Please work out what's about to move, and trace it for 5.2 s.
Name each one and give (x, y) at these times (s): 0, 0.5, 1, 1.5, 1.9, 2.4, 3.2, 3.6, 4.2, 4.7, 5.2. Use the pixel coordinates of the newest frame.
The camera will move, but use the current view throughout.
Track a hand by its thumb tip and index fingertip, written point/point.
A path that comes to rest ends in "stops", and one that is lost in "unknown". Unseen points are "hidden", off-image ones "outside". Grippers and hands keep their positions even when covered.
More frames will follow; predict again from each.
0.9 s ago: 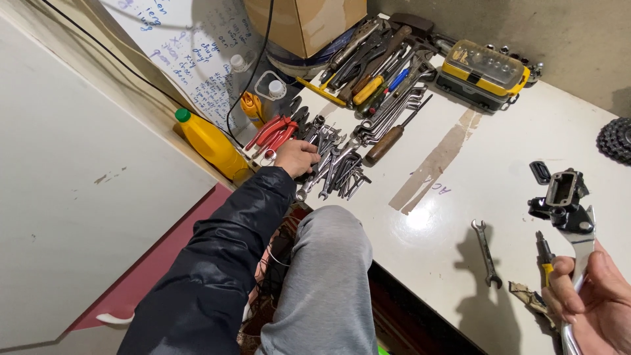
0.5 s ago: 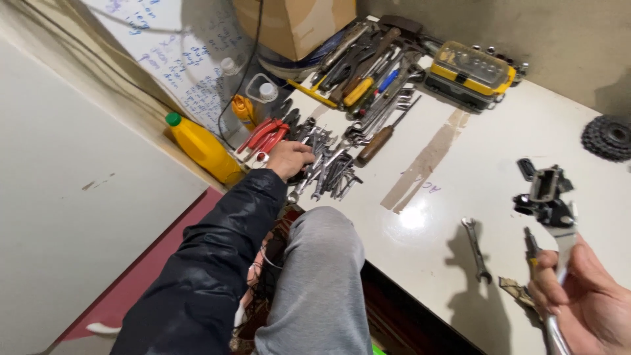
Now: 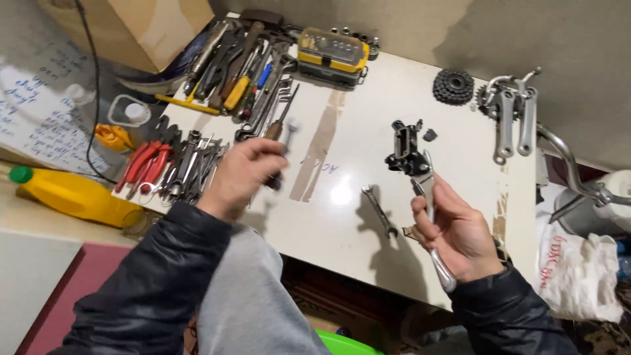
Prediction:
brake lever with black master cylinder: (422, 183) (425, 185) (421, 183) (412, 185) (410, 188) (402, 191) (393, 196) (385, 197) (356, 173) (304, 121) (270, 113)
small dark open-end wrench: (282, 155) (395, 215) (394, 213) (392, 218) (393, 222) (391, 225) (389, 227) (386, 213) hidden hidden hidden
left hand: (288, 163)/(287, 149) (393, 221)/(399, 201) (395, 212)/(399, 190) (391, 214)/(390, 188) (399, 221)/(393, 181) (396, 221)/(391, 188) (387, 200)/(387, 190) (375, 197)/(378, 188) (349, 172)/(357, 171) (295, 118)/(306, 121) (254, 109)/(268, 98)
right hand: (438, 189)/(419, 169) (432, 190)/(428, 170) (422, 196)/(426, 172) (412, 202)/(418, 175) (411, 205)/(418, 175) (408, 208)/(412, 180) (392, 215)/(402, 183) (394, 210)/(398, 183) (393, 182)/(391, 168) (316, 205)/(316, 194) (207, 185)/(211, 182)

